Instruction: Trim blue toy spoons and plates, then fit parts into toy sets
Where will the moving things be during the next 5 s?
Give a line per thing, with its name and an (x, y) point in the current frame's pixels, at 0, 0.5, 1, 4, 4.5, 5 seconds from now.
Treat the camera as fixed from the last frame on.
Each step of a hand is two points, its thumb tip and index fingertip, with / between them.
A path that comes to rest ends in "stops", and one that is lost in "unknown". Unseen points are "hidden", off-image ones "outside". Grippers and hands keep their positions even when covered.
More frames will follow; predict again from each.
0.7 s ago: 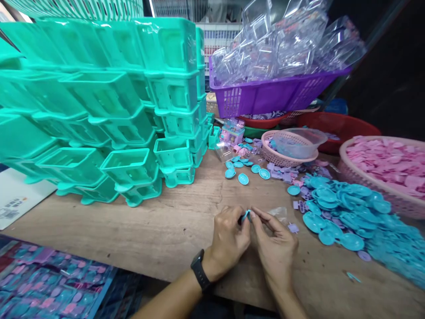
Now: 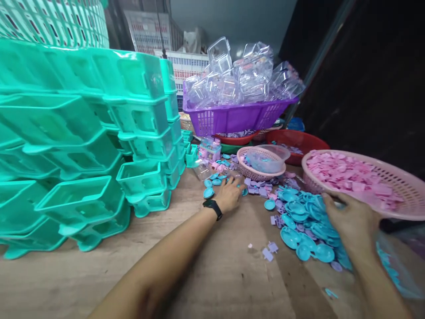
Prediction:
blue toy plate: (244, 191) (223, 225) (198, 238) hidden hidden hidden
small white-handled trimming tool: hidden (256, 240) (224, 236) hidden hidden hidden
left hand: (238, 194)/(245, 189) (214, 223)/(219, 225) (206, 229)/(202, 231) (277, 154)/(274, 149) unknown
right hand: (323, 195)/(322, 195) (249, 232)/(242, 228) (222, 233)/(217, 234) (334, 204)/(330, 203) unknown

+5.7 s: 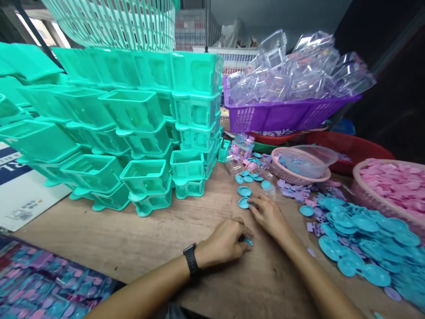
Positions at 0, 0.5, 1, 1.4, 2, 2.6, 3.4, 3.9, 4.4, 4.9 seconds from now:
blue toy plate: (244, 203) (244, 203) (244, 203) (247, 199) (244, 224) (258, 238) (267, 240) hidden hidden hidden
blue toy plate: (239, 179) (239, 179) (239, 179) (239, 179) (239, 179) (239, 179) (239, 179) (240, 198) (242, 222) (258, 239)
bunch of small blue toy handles: (248, 241) (244, 241) (254, 252) stops
small white-handled trimming tool: hidden hidden (273, 248) (260, 251) (272, 256) hidden hidden hidden (281, 227) hidden
left hand: (248, 247)/(254, 243) (239, 241)/(245, 242) (237, 217)/(243, 212) (242, 202)/(243, 201) (238, 226)/(242, 229) (254, 239)/(260, 246) (270, 247)/(271, 248) (242, 193)/(244, 195) (236, 226)/(237, 231) (254, 231)/(256, 232)
right hand: (250, 205)/(242, 204) (250, 242)/(246, 245) (264, 241)/(257, 238) (254, 248)/(249, 250) (271, 248)/(267, 245) (265, 243)/(265, 245) (273, 235)/(273, 236) (381, 225)/(374, 217) (270, 222)/(266, 222) (270, 237)/(267, 235)

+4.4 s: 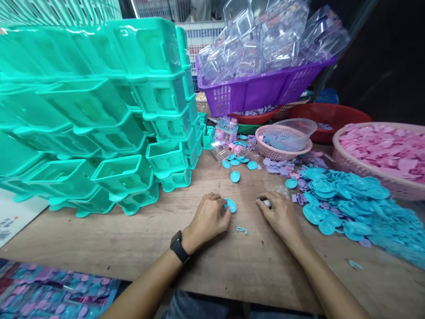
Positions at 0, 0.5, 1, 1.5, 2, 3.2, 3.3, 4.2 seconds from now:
blue toy plate: (234, 176) (234, 176) (234, 176) (234, 176) (234, 176) (229, 193) (232, 196) (248, 213)
blue toy plate: (230, 205) (242, 217) (247, 222) (249, 228) (256, 213) hidden hidden hidden
small white-handled trimming tool: (267, 203) hidden hidden hidden hidden (254, 240) (256, 241) hidden
left hand: (225, 209)/(226, 214) (239, 211)/(242, 211) (243, 215)/(250, 220) (244, 219)/(250, 224) (251, 213)/(253, 217) (224, 192)/(227, 194) (227, 195)/(232, 194) (244, 212)/(248, 211)
right hand: (257, 200)/(254, 201) (252, 213)/(250, 212) (253, 213)/(250, 212) (253, 218)/(241, 214) (257, 213)/(256, 219) (245, 235)/(243, 242) (246, 234)/(245, 239) (255, 212)/(255, 218)

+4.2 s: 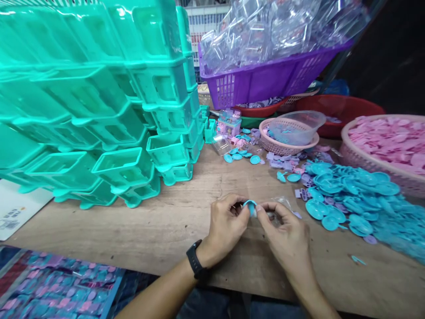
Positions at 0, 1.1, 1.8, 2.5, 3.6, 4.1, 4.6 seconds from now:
blue toy plate: (250, 207) (294, 191) hidden hidden hidden hidden hidden
blue toy plate: (228, 159) hidden (206, 186) (241, 218) hidden hidden hidden
left hand: (246, 206)/(250, 206) (231, 163)/(231, 159) (203, 186)/(208, 185) (243, 211)/(250, 208) (238, 169)/(240, 167) (219, 204)/(225, 185) (211, 202)/(217, 196)
right hand: (257, 206)/(257, 212) (295, 197)/(291, 193) (247, 220)/(244, 225) (250, 209)/(248, 207) (273, 197)/(262, 188) (297, 196)/(293, 189) (229, 218)/(225, 223)

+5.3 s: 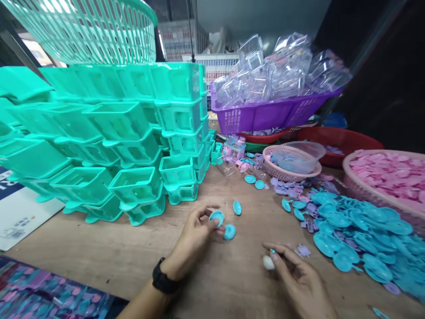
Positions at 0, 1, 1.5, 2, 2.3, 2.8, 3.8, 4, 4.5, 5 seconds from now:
blue toy plate: (216, 218) (260, 247) (282, 243) hidden hidden hidden hidden hidden hidden hidden
blue toy plate: hidden hidden hidden hidden hidden hidden hidden (261, 163) (252, 232) (253, 233)
bunch of small blue toy handles: hidden hidden hidden hidden (283, 158) (289, 154) (268, 230) stops
small white-handled trimming tool: (268, 262) hidden hidden hidden hidden hidden (292, 233) (289, 228) hidden hidden
left hand: (223, 219)/(217, 212) (259, 236)/(264, 241) (268, 219)/(265, 231) (257, 158)/(257, 156) (257, 160)/(254, 157) (254, 154)/(254, 153) (253, 153)/(257, 151) (255, 165)/(260, 164) (251, 242)/(254, 243) (246, 234)/(254, 234)
right hand: (271, 253)/(266, 246) (271, 236)/(263, 233) unknown

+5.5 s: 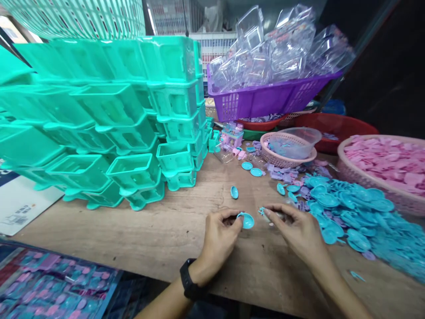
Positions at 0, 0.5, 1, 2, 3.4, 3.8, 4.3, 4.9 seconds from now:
blue toy plate: (225, 213) (225, 213) (225, 213) (221, 207) (247, 221) (247, 219) (297, 215) hidden
blue toy plate: (246, 220) (249, 221) (286, 216) hidden hidden hidden hidden hidden
small white-handled trimming tool: hidden (265, 231) (310, 222) hidden hidden hidden (315, 217) hidden
left hand: (242, 218)/(247, 216) (245, 222)/(253, 222) (248, 232)/(251, 220) (223, 210)/(228, 199) (248, 218)/(246, 224) (244, 220)/(248, 225) (252, 213)/(250, 208) (230, 195)/(233, 196)
right hand: (265, 210)/(261, 210) (257, 223)/(251, 223) (297, 213)/(292, 214) (271, 214)/(263, 211) (254, 218)/(254, 222) (253, 217)/(252, 221) (303, 205)/(302, 209) (257, 203)/(255, 206)

